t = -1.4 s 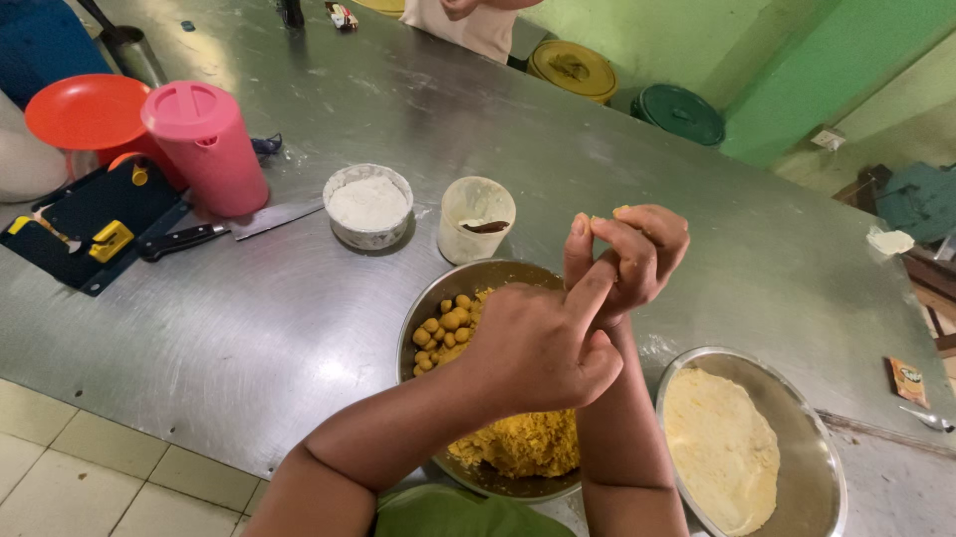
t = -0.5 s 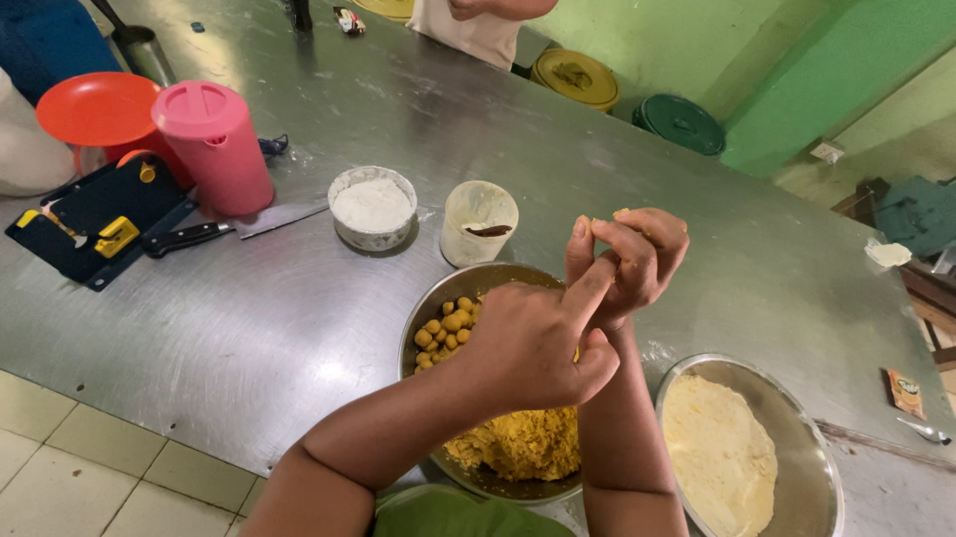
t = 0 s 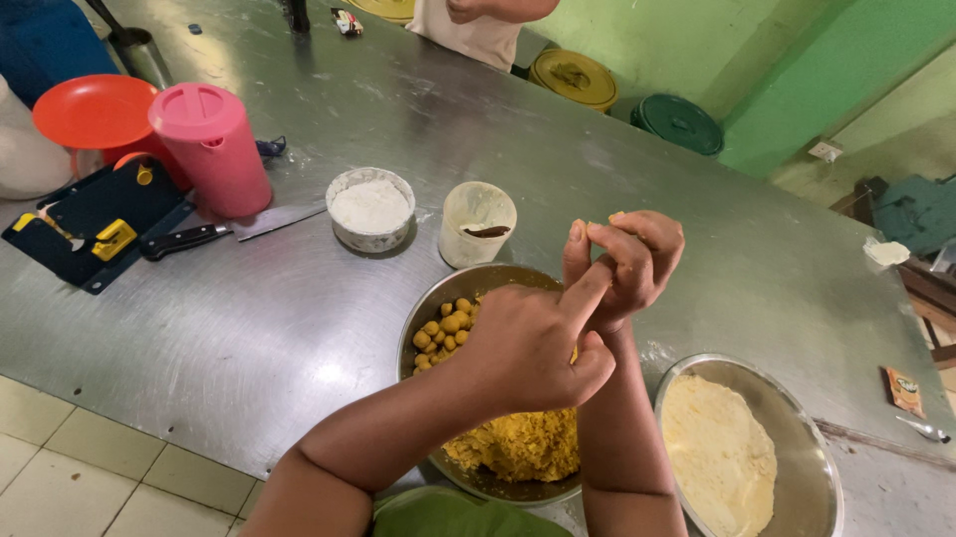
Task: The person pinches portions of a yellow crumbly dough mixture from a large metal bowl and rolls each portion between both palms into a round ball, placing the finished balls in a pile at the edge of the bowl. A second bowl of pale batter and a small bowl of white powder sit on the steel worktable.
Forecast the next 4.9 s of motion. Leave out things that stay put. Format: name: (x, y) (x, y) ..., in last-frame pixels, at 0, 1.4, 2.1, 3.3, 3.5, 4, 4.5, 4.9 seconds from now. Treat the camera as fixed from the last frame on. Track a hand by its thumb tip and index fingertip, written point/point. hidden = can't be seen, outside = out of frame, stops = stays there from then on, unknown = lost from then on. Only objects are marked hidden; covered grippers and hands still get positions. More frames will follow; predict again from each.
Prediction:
left hand: (590, 340)/(605, 272) (570, 331)/(584, 270) (558, 337)/(588, 292) (535, 298)/(579, 252) (543, 313)/(576, 249) (526, 313)/(549, 253) (515, 329)/(511, 327) (490, 363)/(486, 332)
right hand: (577, 221)/(596, 235) (565, 229)/(579, 238) (572, 234)/(584, 245) (570, 237)/(571, 245) (569, 245)/(569, 244) (546, 243)/(544, 251) (538, 289)/(545, 285) (507, 354)/(509, 323)

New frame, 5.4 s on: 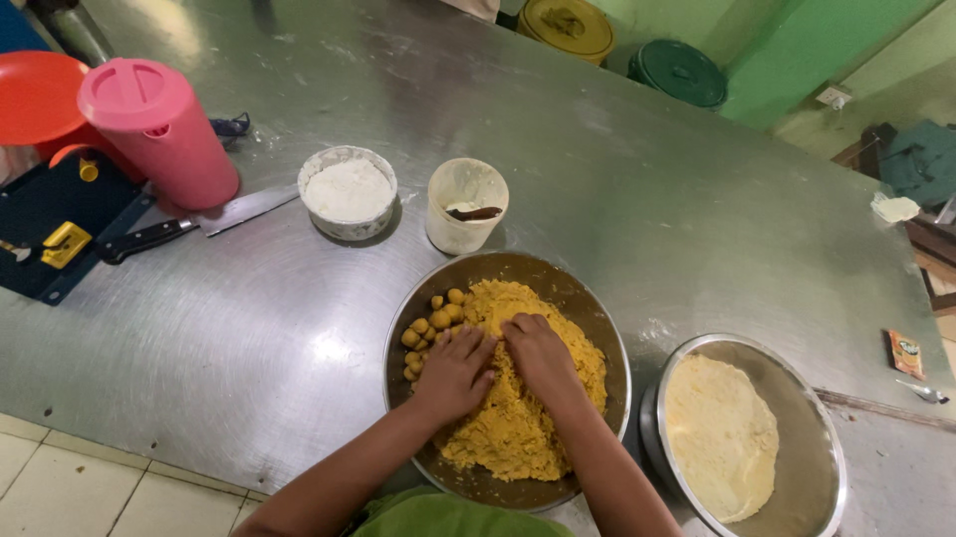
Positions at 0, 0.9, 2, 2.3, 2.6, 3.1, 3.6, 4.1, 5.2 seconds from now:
yellow dough ball: hidden hidden hidden (498, 373) hidden hidden hidden hidden (515, 344)
left hand: (489, 372)/(491, 335) (480, 358)/(478, 323) (484, 333)/(511, 339) (493, 347)/(514, 343) (466, 341)/(501, 333) (467, 342)/(510, 342) (486, 344)/(527, 336) (485, 323)/(532, 313) (504, 342)/(514, 331)
right hand: (512, 346)/(505, 327) (512, 333)/(513, 323) (492, 363)/(499, 349) (519, 356)/(530, 319) (443, 377)/(463, 318) (502, 358)/(531, 312) (533, 345)/(554, 308) (530, 335)/(559, 274) (513, 362)/(525, 333)

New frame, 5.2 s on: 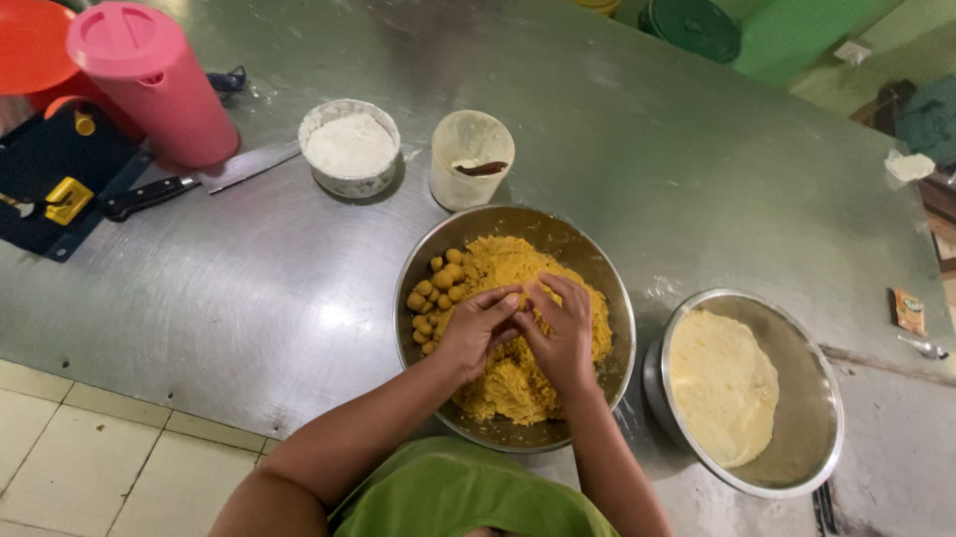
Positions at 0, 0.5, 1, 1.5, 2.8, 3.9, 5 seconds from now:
yellow dough ball: (521, 300) (522, 305) (512, 295) (463, 253) hidden hidden hidden
left hand: (510, 298)/(520, 288) (513, 302)/(521, 291) (502, 287)/(511, 279) (470, 253)/(468, 242) (504, 287)/(546, 284) (431, 295)/(431, 271) (505, 289)/(513, 280)
right hand: (519, 316)/(531, 288) (515, 324)/(531, 295) (528, 297)/(530, 289) (545, 323)/(551, 307) (574, 277)/(583, 257) (445, 292)/(441, 261) (540, 295)/(537, 282)

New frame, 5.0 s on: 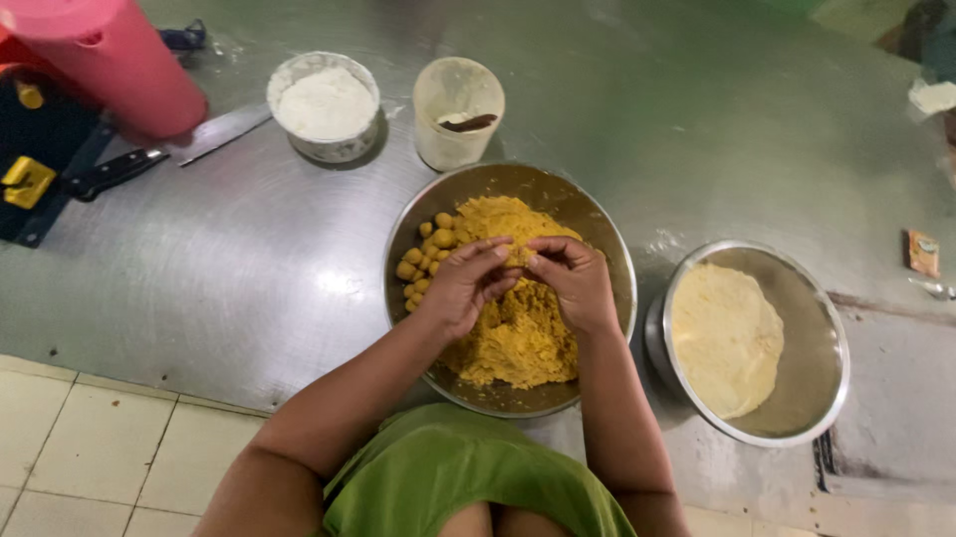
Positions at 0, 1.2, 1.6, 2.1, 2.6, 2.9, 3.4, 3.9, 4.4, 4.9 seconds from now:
yellow dough ball: (517, 255) hidden hidden hidden hidden (536, 301) (443, 268) hidden hidden hidden
left hand: (499, 252)/(508, 242) (474, 250)/(522, 236) (475, 260)/(525, 243) (466, 252)/(520, 244) (481, 261)/(540, 257) (489, 265)/(545, 258) (433, 255)/(447, 244) (411, 245)/(416, 223) (435, 247)/(436, 223) (523, 286)/(529, 277)
right hand: (536, 257)/(533, 243) (517, 262)/(545, 207) (496, 270)/(541, 215) (556, 252)/(546, 225) (554, 255)/(568, 226) (556, 270)/(590, 210) (463, 219)/(459, 189) (437, 245)/(436, 221) (431, 242)/(427, 216) (522, 296)/(523, 283)

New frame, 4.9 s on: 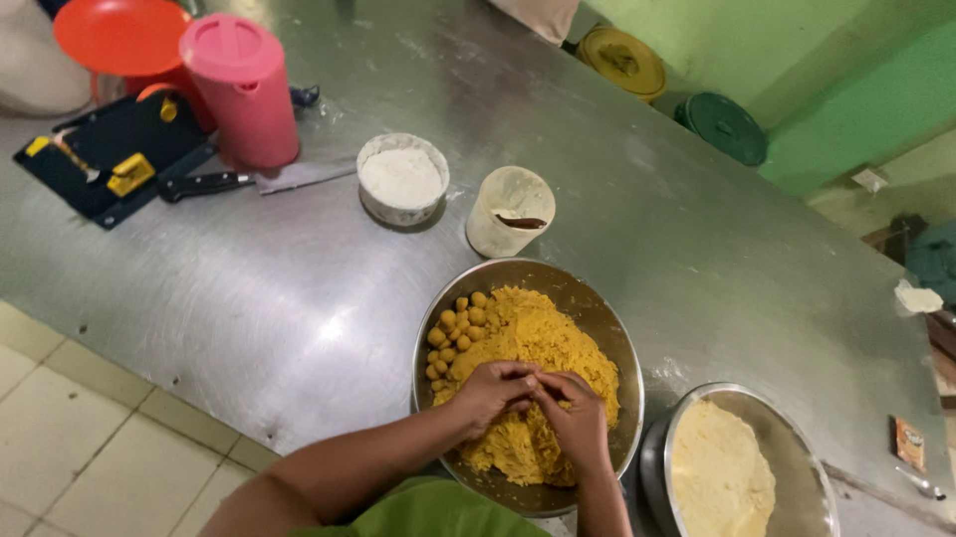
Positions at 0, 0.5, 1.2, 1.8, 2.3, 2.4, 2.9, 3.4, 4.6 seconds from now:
yellow dough ball: hidden (521, 382) (533, 398) hidden hidden hidden (552, 398) hidden hidden
left hand: (533, 379)/(540, 372) (516, 371)/(526, 368) (529, 380)/(543, 384) (548, 369)/(567, 373) (521, 347)/(554, 343) (518, 354)/(548, 351) (536, 361)/(561, 361) (524, 355)/(556, 359) (538, 372)/(570, 386)
right hand: (533, 388)/(536, 376) (559, 393)/(557, 379) (557, 363)/(565, 329) (559, 373)/(585, 336) (589, 365)/(588, 343) (537, 387)/(566, 334) (554, 389)/(596, 349) (564, 383)/(599, 340) (556, 397)/(593, 354)

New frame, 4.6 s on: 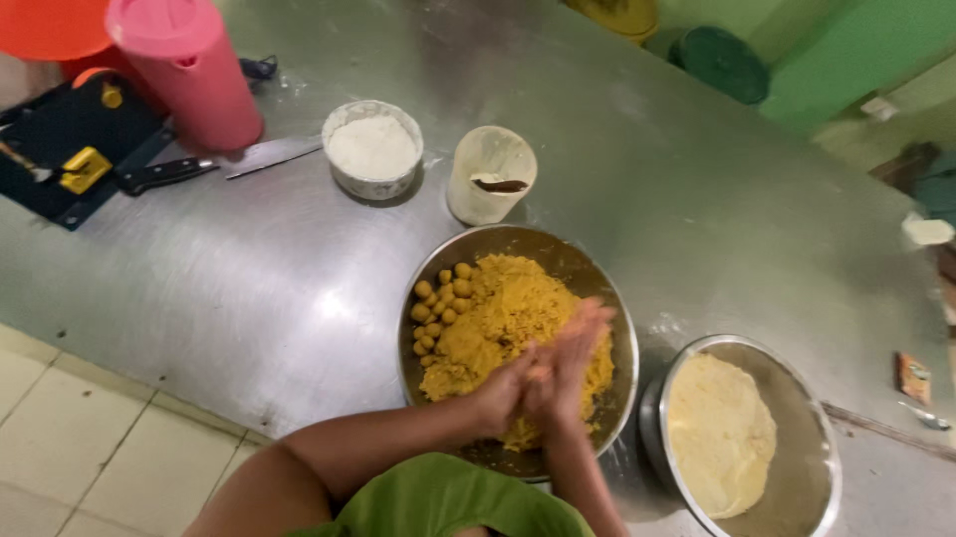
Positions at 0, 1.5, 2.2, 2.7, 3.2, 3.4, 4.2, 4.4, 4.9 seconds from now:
yellow dough ball: hidden hidden hidden hidden hidden (471, 264) (448, 273) stops
left hand: (530, 338)/(564, 349) (513, 337)/(531, 357) (514, 339)/(534, 326) (455, 334)/(458, 312) (461, 336)/(468, 318) (459, 332)/(465, 310) (516, 363)/(520, 356) (511, 360)/(515, 352) (506, 354)/(510, 347)
right hand: (545, 364)/(581, 318) (542, 323)/(590, 283) (519, 320)/(550, 274) (455, 268)/(475, 260) (452, 271)/(468, 255) (465, 265)/(481, 261) (517, 375)/(521, 364) (522, 371)/(528, 358) (548, 358)/(550, 354)

